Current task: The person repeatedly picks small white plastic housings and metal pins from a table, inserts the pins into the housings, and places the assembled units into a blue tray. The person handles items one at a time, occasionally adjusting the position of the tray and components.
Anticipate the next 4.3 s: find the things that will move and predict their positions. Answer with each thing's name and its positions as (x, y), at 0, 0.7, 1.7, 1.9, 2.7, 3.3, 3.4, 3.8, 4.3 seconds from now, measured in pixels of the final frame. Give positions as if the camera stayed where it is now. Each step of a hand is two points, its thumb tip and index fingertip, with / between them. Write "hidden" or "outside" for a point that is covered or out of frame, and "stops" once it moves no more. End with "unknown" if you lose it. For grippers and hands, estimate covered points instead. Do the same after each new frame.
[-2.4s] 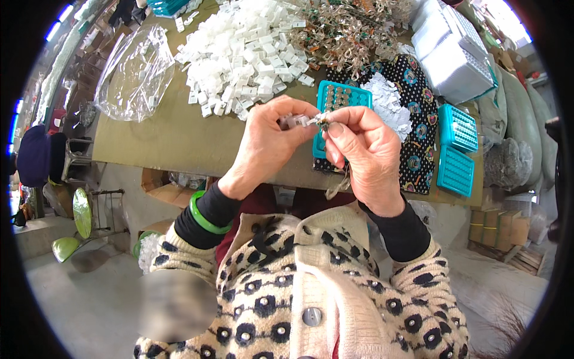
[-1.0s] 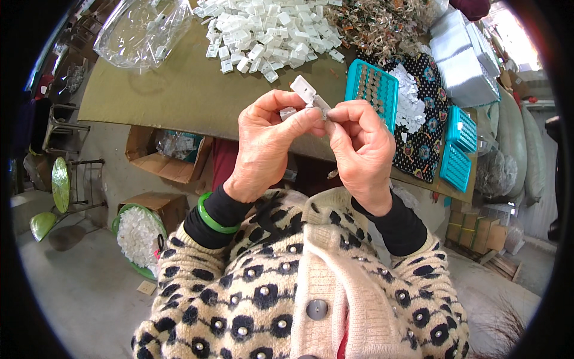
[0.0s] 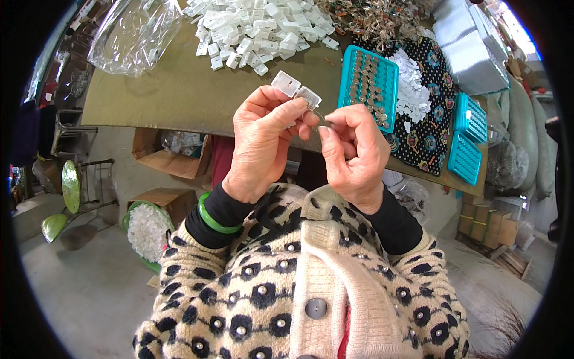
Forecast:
white hinged plastic housing: (297, 91) (300, 95) (313, 116) (319, 124) (326, 118) (338, 96) (338, 96) (336, 98) (330, 101)
white hinged plastic housing: hidden (287, 131) (281, 136) (287, 140) (308, 122) (315, 110) (314, 110) (308, 112) (301, 118)
small circuit board with coiled wire: (312, 108) (309, 106) (312, 125) (318, 132) (321, 122) (334, 105) (335, 106) (331, 107) (326, 111)
silver button cell battery: hidden hidden hidden hidden hidden (368, 97) (367, 97) (370, 94) (332, 112)
left hand: (299, 103)/(291, 98) (301, 105)/(299, 97) (309, 133)/(305, 120) (313, 136)/(310, 120) (324, 129)/(325, 115) (333, 112)/(335, 93) (333, 113)/(335, 94) (333, 115)/(334, 96) (328, 121)/(329, 100)
right hand: (318, 131)/(328, 123) (320, 119)/(329, 121) (315, 130)/(310, 122) (317, 131)/(314, 122) (383, 89)/(385, 89) (383, 110)/(378, 103) (383, 109)/(381, 105) (375, 98)/(375, 93) (339, 118)/(341, 109)

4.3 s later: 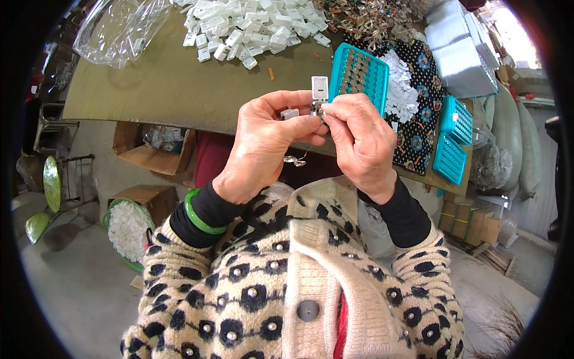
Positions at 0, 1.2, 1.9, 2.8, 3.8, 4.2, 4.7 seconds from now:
white hinged plastic housing: (320, 98) (324, 118) (333, 106) (323, 101) (330, 105) (326, 110) (321, 112)
white hinged plastic housing: (290, 114) (306, 142) hidden (300, 136) (293, 121) (293, 124) (299, 140)
small circuit board with coiled wire: (316, 108) (322, 130) (332, 116) (321, 111) (324, 116) (318, 122) (315, 116)
silver button cell battery: (323, 109) (324, 136) (334, 122) (324, 120) hidden hidden (317, 126)
silver button cell battery: hidden hidden (372, 99) (329, 107) hidden hidden (319, 117)
left hand: (318, 118)/(319, 97) (319, 124)/(322, 118) (329, 107)/(335, 107) (308, 111)/(317, 102) (316, 118)/(317, 108) (310, 124)/(314, 111) (307, 118)/(313, 106)
right hand: (329, 115)/(332, 107) (376, 102)/(376, 95) (374, 102)/(378, 98) (335, 109)/(339, 103) (333, 111)/(329, 101) (328, 109)/(328, 86) (332, 103)/(334, 93)

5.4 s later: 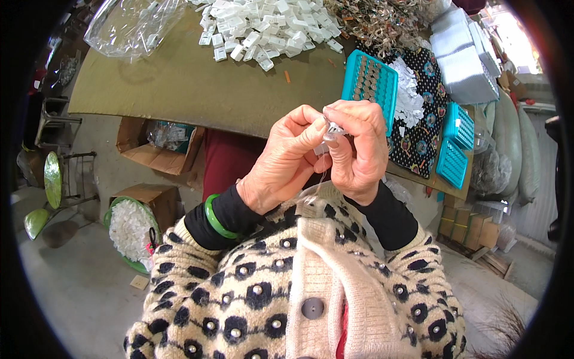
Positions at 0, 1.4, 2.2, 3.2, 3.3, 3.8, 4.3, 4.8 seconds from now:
white hinged plastic housing: (332, 133) (334, 131) (337, 135) (333, 132) (332, 133) (312, 120) (289, 115) (304, 98)
white hinged plastic housing: (320, 149) (316, 127) (311, 131) (300, 131) (299, 128) (295, 112) (293, 107) (290, 99)
small circuit board with coiled wire: hidden hidden hidden hidden hidden hidden (360, 18) (329, 58)
small white tab: hidden (408, 136) (345, 130) hidden hidden hidden hidden hidden
left hand: (317, 126)/(321, 123) (326, 128)/(334, 114) (326, 126)/(336, 116) (323, 128)/(326, 120) (322, 125)/(326, 117) (315, 106)/(316, 105) (314, 117)/(313, 114) (303, 65)/(322, 69)
right hand: (320, 131)/(328, 110) (411, 136)/(412, 131) (347, 133)/(355, 130) (338, 135)/(338, 130) (341, 132)/(342, 127) (346, 27)/(354, 32) (361, 10)/(368, 19) (350, 68)/(350, 61)

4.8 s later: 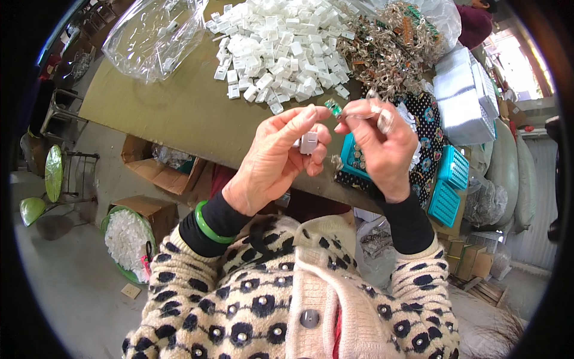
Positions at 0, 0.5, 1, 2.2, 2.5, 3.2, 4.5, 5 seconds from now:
white hinged plastic housing: (309, 143) (294, 148) (295, 156) (304, 187) (286, 173) (243, 128) (313, 150) (311, 148)
white hinged plastic housing: (275, 105) (275, 105) (275, 105) (275, 105) (275, 105) (283, 109) (331, 131) (331, 138)
small circuit board with coiled wire: (334, 108) (333, 140) (334, 156) (320, 166) (302, 152) (301, 96) (335, 152) (334, 145)
left hand: (311, 114)/(326, 117) (329, 146)/(329, 135) (329, 156)/(326, 146) (307, 158)/(315, 165) (290, 144)/(295, 152) (267, 118)/(268, 111) (328, 156)/(323, 137) (328, 150)/(321, 143)
right hand: (351, 118)/(352, 111) (363, 143)/(347, 143) (341, 162)/(347, 152) (336, 169)/(336, 169) (314, 154)/(311, 150) (304, 97)/(302, 95) (342, 154)/(340, 153) (346, 158)/(353, 158)

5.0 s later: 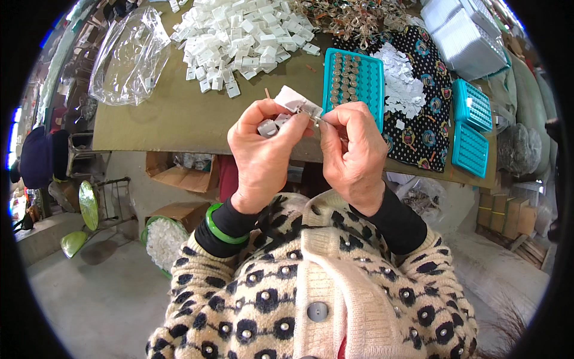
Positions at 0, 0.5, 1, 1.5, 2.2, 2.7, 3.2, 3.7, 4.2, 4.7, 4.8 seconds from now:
white hinged plastic housing: (282, 120) (282, 139) (247, 135) (271, 143) hidden hidden hidden hidden (303, 136) stops
white hinged plastic housing: (267, 128) (271, 142) (265, 147) (260, 153) (288, 145) (305, 142) (305, 141) (299, 140) (290, 137) stops
white hinged plastic housing: (298, 103) (289, 108) (273, 107) (295, 122) (315, 133) (330, 136) (333, 134) (333, 125) (325, 118) stops
small circuit board with coiled wire: (306, 110) (298, 115) (284, 122) (297, 131) (312, 140) (326, 142) (328, 140) (328, 133) (322, 128) stops
silver button cell battery: hidden hidden hidden hidden hidden hidden (376, 124) (370, 124) (371, 108) (334, 123) (328, 124)
left hand: (302, 117)/(292, 112) (286, 116)/(285, 114) (272, 119)/(266, 97) (287, 135)/(282, 125) (316, 148)/(313, 136) (331, 149)/(326, 139) (329, 145)/(334, 133) (329, 140)/(334, 122) (323, 136)/(326, 116) stops
right hand: (325, 121)/(329, 119) (312, 123)/(318, 121) (298, 128)/(295, 129) (295, 133)/(294, 127) (374, 113)/(377, 113) (372, 118)/(373, 112) (385, 126)/(382, 120) (383, 125)/(381, 123) (375, 111)/(376, 107) (341, 127)/(340, 118) (334, 128)/(333, 119)

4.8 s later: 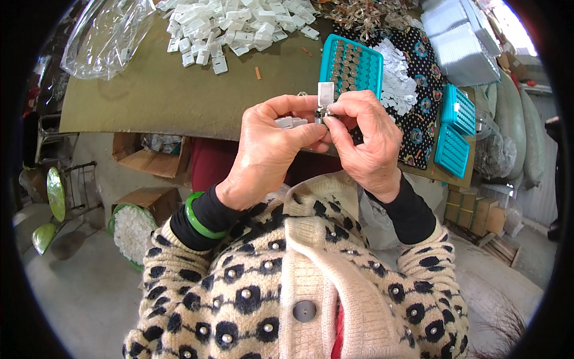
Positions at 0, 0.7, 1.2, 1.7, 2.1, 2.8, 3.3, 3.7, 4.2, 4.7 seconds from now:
white hinged plastic housing: (299, 123) (298, 131) (298, 136) hidden hidden hidden hidden hidden hidden hidden
white hinged plastic housing: (283, 122) (281, 122) (279, 121) (272, 118) (264, 118) (254, 132) (238, 148) (227, 158) (218, 168) (238, 159)
white hinged plastic housing: (325, 104) (319, 111) (325, 99) (317, 95) (313, 96) (298, 107) (248, 153) (221, 154) (243, 147) (263, 141)
small circuit board with coiled wire: (320, 114) (321, 111) (321, 109) (312, 105) (306, 106) (292, 119) (247, 161) (222, 160) (241, 153) (260, 147)
small orange stick: (257, 73) (257, 73) (257, 73) (257, 73) (257, 73) (257, 73) (257, 73) (256, 100) (254, 132) (263, 141)
silver button cell battery: hidden (366, 111) (361, 115) (322, 100) hidden hidden hidden hidden hidden hidden
left hand: (321, 125)/(320, 103) (320, 120)/(317, 113) (314, 109)/(323, 96) (301, 109)/(310, 95) (298, 112)/(303, 98) (291, 126)/(292, 113) (242, 161)/(249, 148) (219, 163)/(223, 150) (240, 154)/(242, 145) (262, 150)/(262, 145)
right hand: (332, 117)/(335, 107) (369, 115)/(368, 109) (365, 117)/(368, 108) (328, 104)/(332, 94) (314, 109)/(321, 98) (297, 113)/(300, 100) (284, 117)/(281, 103) (250, 109)/(262, 86) (267, 138)/(264, 129) (273, 143)/(272, 138)

